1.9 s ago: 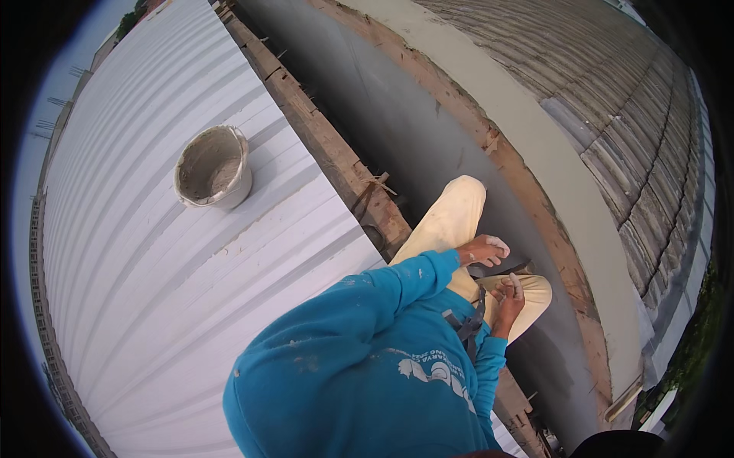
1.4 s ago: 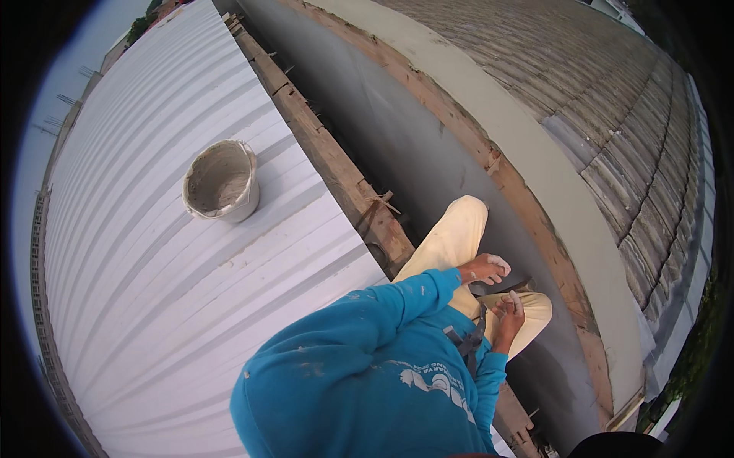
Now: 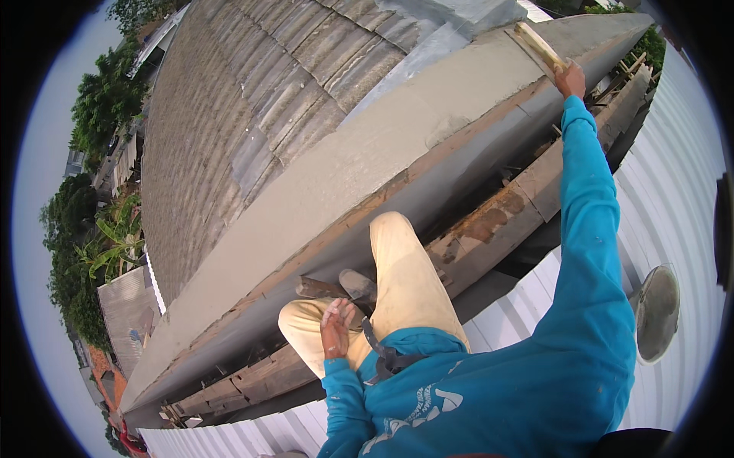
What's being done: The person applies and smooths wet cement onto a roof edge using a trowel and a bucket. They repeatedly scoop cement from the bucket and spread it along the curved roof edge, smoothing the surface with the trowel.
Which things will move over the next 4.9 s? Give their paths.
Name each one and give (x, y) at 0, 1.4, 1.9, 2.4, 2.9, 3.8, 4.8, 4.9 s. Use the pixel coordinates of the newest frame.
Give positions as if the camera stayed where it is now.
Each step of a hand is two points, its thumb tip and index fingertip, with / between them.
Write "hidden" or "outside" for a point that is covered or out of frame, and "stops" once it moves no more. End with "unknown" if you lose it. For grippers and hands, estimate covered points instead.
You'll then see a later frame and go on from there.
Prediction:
wooden plastering float (trowel): (539, 49) (580, 68) (558, 67) (555, 68) (532, 70) (516, 162) (529, 91) (524, 94)
right hand: (556, 63)/(567, 58) (597, 79)/(583, 64) (570, 79)/(557, 72) (556, 73)/(557, 68) (523, 77)/(546, 73) (511, 168)/(525, 159) (540, 89)/(537, 81) (534, 90)/(530, 82)

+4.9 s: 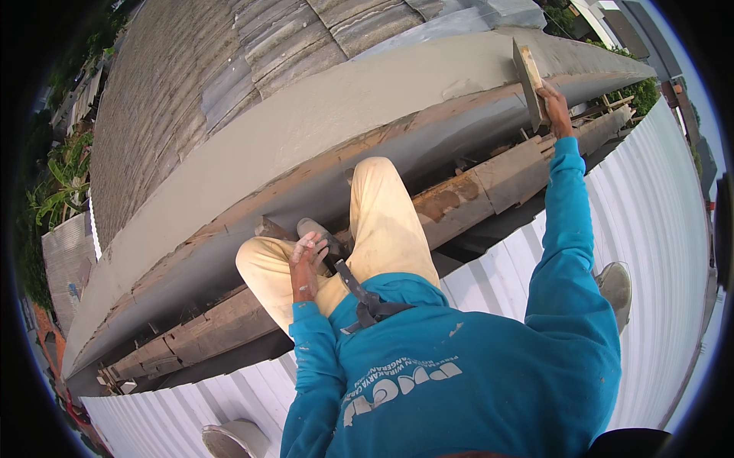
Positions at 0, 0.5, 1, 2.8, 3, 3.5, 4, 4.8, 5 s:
wooden plastering float (trowel): (531, 85) (508, 80) (483, 80) (361, 89) (287, 120) (363, 76) (501, 52) (444, 60) (372, 77)
right hand: (538, 86)/(534, 79) (514, 82)/(515, 76) (483, 81)/(488, 70) (366, 103)/(374, 81) (297, 136)/(299, 110) (378, 94)/(375, 70) (509, 63)/(513, 52) (451, 68)/(457, 54) (383, 88)/(387, 69)

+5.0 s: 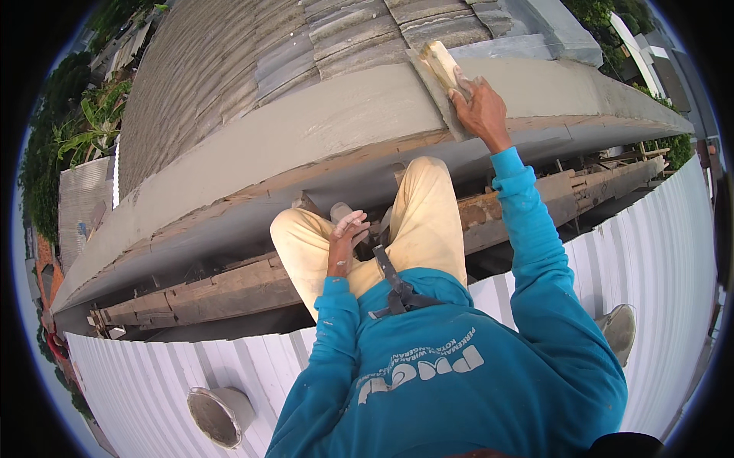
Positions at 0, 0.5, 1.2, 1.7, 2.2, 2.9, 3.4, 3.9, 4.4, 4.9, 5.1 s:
wooden plastering float (trowel): (444, 80) (245, 149) (458, 77) (345, 97) (539, 77) (588, 95) (507, 75) (534, 70) (600, 108) (531, 88) (550, 81)
left hand: (355, 221)/(361, 213) (355, 221)/(354, 209) (357, 214)/(362, 207) (352, 217)/(357, 208) (349, 225)/(353, 217) (347, 231)/(349, 224) (351, 221)/(353, 215) (349, 224)/(351, 218) stops
right hand: (453, 93)/(459, 76) (250, 165)/(253, 143) (454, 88)/(473, 84) (358, 120)/(368, 95) (541, 89)/(553, 84) (585, 99)/(595, 103) (510, 86)/(522, 78) (539, 81)/(548, 71) (597, 112)/(600, 114) (544, 98)/(547, 88) (557, 88)/(561, 82)

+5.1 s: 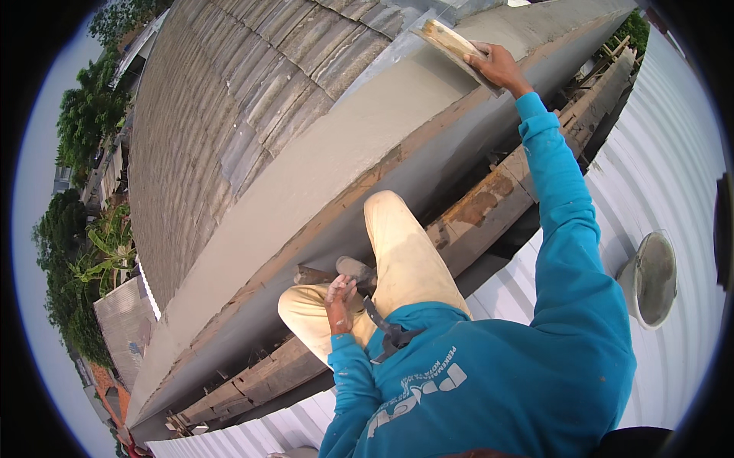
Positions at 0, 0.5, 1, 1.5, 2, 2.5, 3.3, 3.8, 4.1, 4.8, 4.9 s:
wooden plastering float (trowel): (458, 53) (528, 38) (486, 44) (529, 36) (465, 43) (473, 37) (325, 143) (349, 115) (447, 66) (214, 274) (233, 244)
left hand: (341, 285)/(343, 276) (346, 285)/(347, 278) (345, 283)/(345, 275) (345, 286)/(346, 278) (345, 284)/(347, 277) (344, 285)/(346, 277) (345, 277)/(346, 270) (346, 278)/(347, 271) (350, 273)/(350, 265) (344, 271)/(344, 261) (346, 270)/(346, 261)
right hand: (467, 56)/(470, 45) (526, 40)/(537, 44) (500, 43)/(497, 36) (531, 32)/(532, 36) (466, 46)/(474, 41) (477, 40)/(487, 34) (330, 154)/(343, 138) (360, 121)/(369, 105) (438, 70)/(453, 61) (232, 279)/(230, 263) (244, 251)/(244, 235)

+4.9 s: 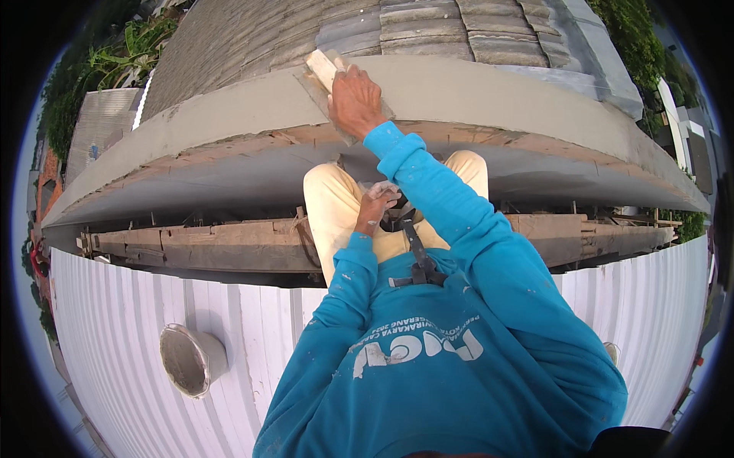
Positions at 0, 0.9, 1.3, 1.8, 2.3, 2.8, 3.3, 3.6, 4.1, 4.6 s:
wooden plastering float (trowel): (329, 84) (412, 79) (249, 110) (503, 80) (576, 117) (417, 63) (305, 71) (258, 72) (216, 54) (160, 83)
left hand: (392, 188)/(393, 181) (404, 184)/(405, 178) (384, 185)/(392, 173) (396, 183)/(397, 177) (396, 182)/(396, 174) (204, 271)/(195, 274) (215, 302)/(205, 306) (219, 310)/(210, 314) (229, 314)/(215, 315) (232, 315)/(215, 315)
right hand: (333, 98)/(346, 85) (408, 85)/(431, 81) (251, 125)/(261, 106) (498, 86)/(516, 82) (573, 114)/(586, 120) (408, 69)/(432, 58) (293, 77)/(319, 59) (243, 79)/(271, 55) (211, 62)/(222, 44) (146, 85)/(161, 78)

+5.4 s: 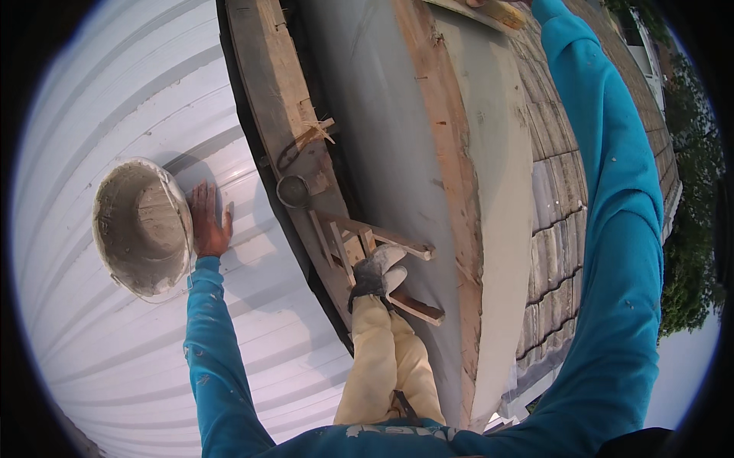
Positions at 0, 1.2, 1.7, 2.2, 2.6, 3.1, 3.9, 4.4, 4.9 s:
wooden plastering float (trowel): (487, 11) (502, 145) outside (483, 58) (511, 254) (507, 296) (499, 346) (497, 181) (476, 197)
left hand: (226, 209)/(214, 184) (226, 203)/(213, 178) (227, 204)/(213, 178) (222, 203)/(211, 177) (222, 199)/(211, 175) (222, 203)/(211, 180) (220, 196)/(211, 173) stops
right hand: (471, 7)/outside (525, 156)/(512, 127) outside (512, 69)/(498, 44) (525, 260)/(515, 243) (487, 28)/(476, 3) (509, 352)/(499, 341) (509, 178)/(503, 138) (468, 193)/(474, 166)

